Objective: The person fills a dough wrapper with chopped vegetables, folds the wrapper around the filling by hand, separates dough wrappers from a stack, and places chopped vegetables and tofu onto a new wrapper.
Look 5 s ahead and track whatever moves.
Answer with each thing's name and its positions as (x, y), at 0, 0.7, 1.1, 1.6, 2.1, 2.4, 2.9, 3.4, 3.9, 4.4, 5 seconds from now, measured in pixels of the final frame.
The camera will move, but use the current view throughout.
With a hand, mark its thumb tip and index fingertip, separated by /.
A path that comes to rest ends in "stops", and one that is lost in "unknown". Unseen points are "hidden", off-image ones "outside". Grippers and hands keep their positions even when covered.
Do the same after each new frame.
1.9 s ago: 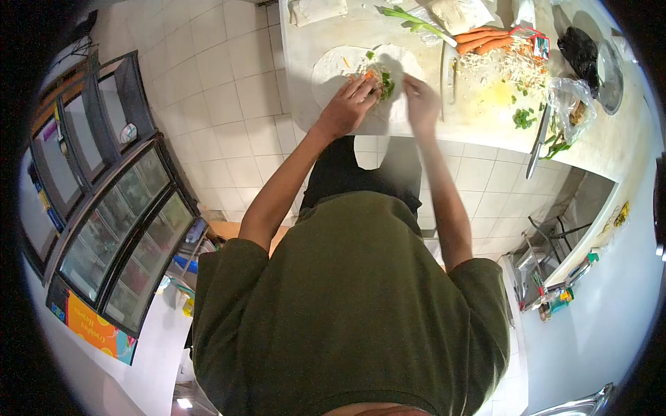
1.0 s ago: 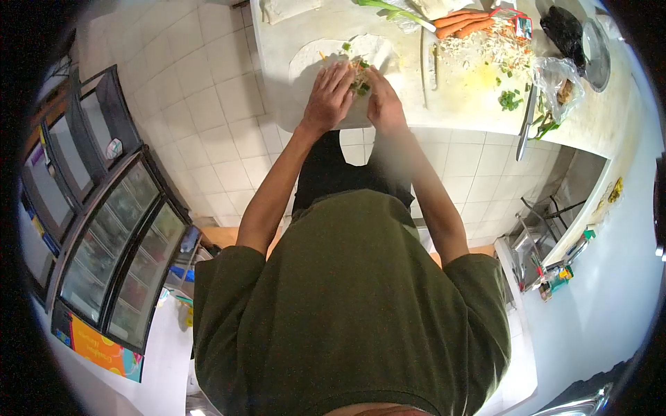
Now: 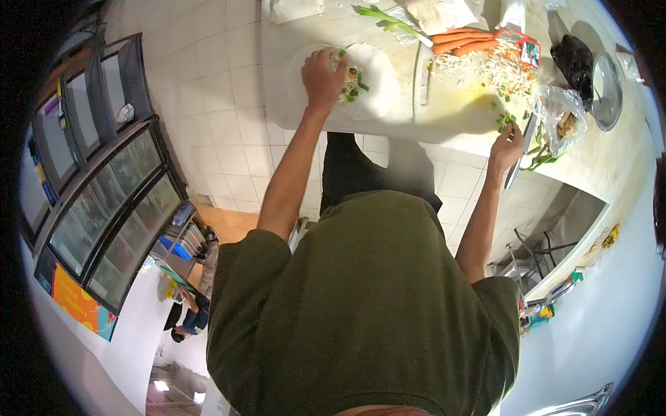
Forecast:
left hand: (343, 60)/(335, 53) (330, 100)/(331, 82) (328, 88)/(329, 80) (342, 94)/(337, 78) (350, 111)/(340, 92) (341, 130)/(326, 112) (345, 133)/(334, 115) (344, 129)/(335, 113) (339, 128)/(331, 114) (388, 115)/(380, 99) (370, 108)/(372, 102)
right hand: (509, 125)/(513, 124) (344, 89)/(346, 85) (352, 87)/(356, 83) (465, 115)/(461, 114) (504, 88)/(507, 86) (496, 50)/(517, 48) (499, 48)/(501, 44) (521, 51)/(514, 52) (527, 62)/(524, 58) (500, 93)/(499, 88) (375, 111)/(373, 113)

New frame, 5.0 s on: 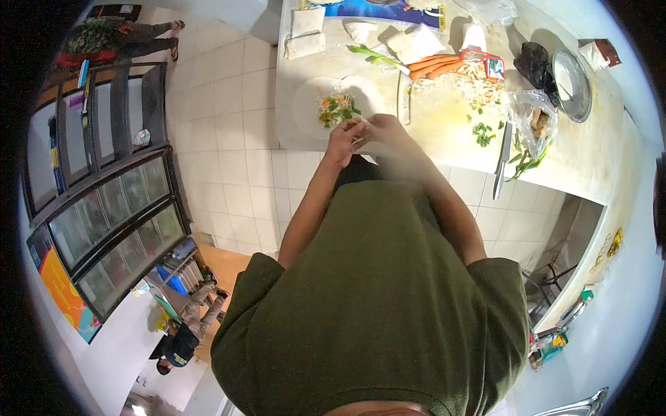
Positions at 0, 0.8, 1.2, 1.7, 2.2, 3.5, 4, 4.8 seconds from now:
chopped vegetable filling: (337, 110) (337, 110) (336, 105) (341, 106) (342, 107) (358, 113) stops
left hand: (359, 124)/(362, 121) (328, 105)/(325, 91) (336, 118)/(334, 106) (333, 115)/(333, 105) (335, 118)/(335, 108) (364, 115)/(365, 100) (439, 129)/(441, 124) (488, 142)/(490, 142)
right hand: (363, 123)/(363, 127) (341, 111)/(340, 106) (340, 118)/(340, 117) (345, 119)/(347, 118) (344, 122)/(347, 119) (373, 123)/(373, 118) (436, 141)/(431, 144) (399, 251)/(395, 248)

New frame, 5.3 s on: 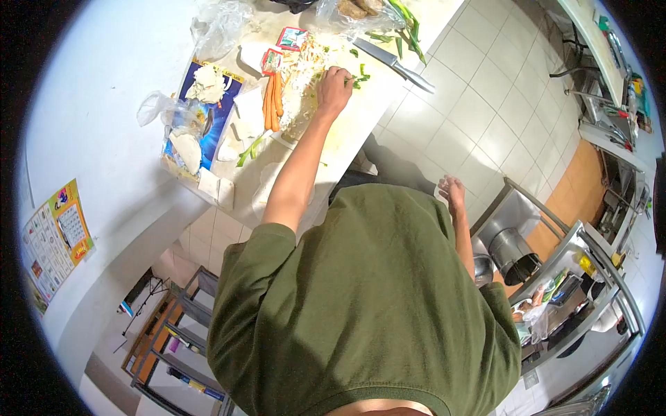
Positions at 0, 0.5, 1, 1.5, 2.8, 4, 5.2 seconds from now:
left hand: (352, 81)/(350, 78) (350, 82)/(350, 79) (348, 83)/(346, 81) (346, 84)/(342, 82) (342, 93)/(335, 85) (258, 201)/(250, 206) (263, 213)/(260, 214)
right hand: (447, 176)/(444, 176) (440, 191)/(438, 192) (442, 180)/(439, 181) (441, 180)/(439, 182) (440, 173)/(438, 174) (414, 182)/(410, 179) (323, 173)/(321, 168)

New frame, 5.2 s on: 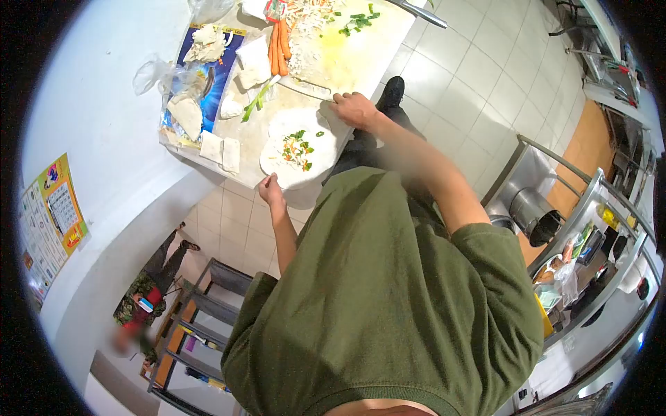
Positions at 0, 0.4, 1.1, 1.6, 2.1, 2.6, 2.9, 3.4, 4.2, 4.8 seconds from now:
left hand: (273, 174)/(270, 176) (276, 178)/(275, 179) (270, 173)/(261, 172) (306, 139)/(298, 132) (303, 147)/(300, 143) (302, 139)/(298, 135) (306, 140)/(302, 139) (302, 136)/(296, 133) (280, 149)/(273, 145) (308, 139)/(305, 137)
right hand: (340, 112)/(337, 109) (322, 121)/(322, 116) (319, 120)/(321, 115) (324, 135)/(323, 126) (312, 137)/(310, 133) (317, 138)/(308, 131) (317, 148)/(310, 139) (331, 128)/(328, 122) (435, 122)/(429, 117) (436, 131)/(432, 125)

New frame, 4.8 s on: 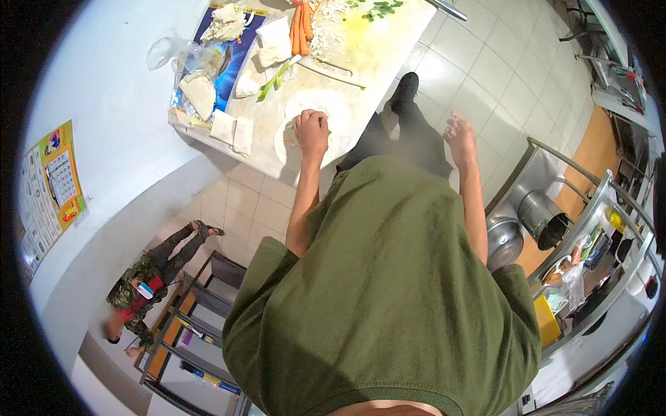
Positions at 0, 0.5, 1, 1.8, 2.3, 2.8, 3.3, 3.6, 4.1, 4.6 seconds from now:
left hand: (326, 119)/(324, 118) (296, 137)/(292, 132) (318, 144)/(299, 134) (305, 118)/(300, 113) (309, 127)/(304, 127) (317, 137)/(311, 137) (311, 144)/(304, 144) (307, 150)/(298, 149) (287, 63)/(282, 62) (305, 21)/(295, 24)
right hand: (458, 118)/(453, 112) (448, 113)/(442, 109) (366, 117)/(371, 117) (371, 89)/(363, 58) (336, 44)/(325, 22) (350, 36)/(331, 34) (329, 83)/(329, 83) (308, 136)/(307, 130) (322, 128)/(320, 124) (325, 121)/(325, 120)

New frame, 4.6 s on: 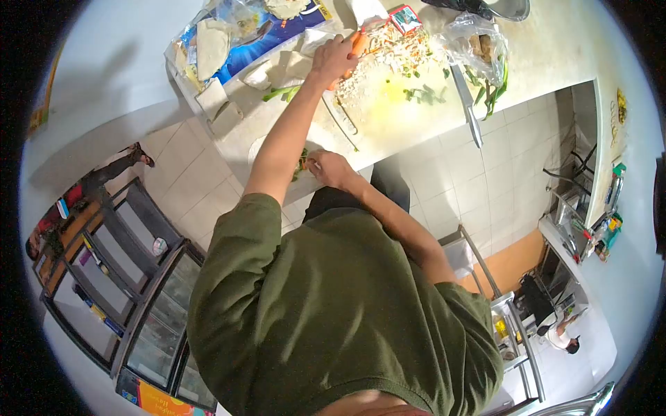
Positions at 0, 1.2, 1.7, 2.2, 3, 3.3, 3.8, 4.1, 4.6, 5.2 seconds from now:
bunch of orange carrots: (354, 50) (339, 53) stops
left hand: (357, 59)/(347, 53) (318, 130)/(316, 126) (297, 182)/(295, 178) (262, 181)/(252, 181) (266, 173)/(254, 172) (264, 175)/(253, 173) (266, 177)/(263, 174) (266, 178)/(264, 175) (264, 177)/(263, 174) (281, 175)/(273, 173)
right hand: (311, 166)/(311, 163) (361, 147)/(363, 141) (351, 128)/(343, 119) (341, 130)/(340, 122) (311, 138)/(319, 133) (297, 148)/(303, 144) (280, 163)/(284, 156) (292, 158)/(294, 153) (297, 161)/(299, 156) (306, 160)/(308, 157)

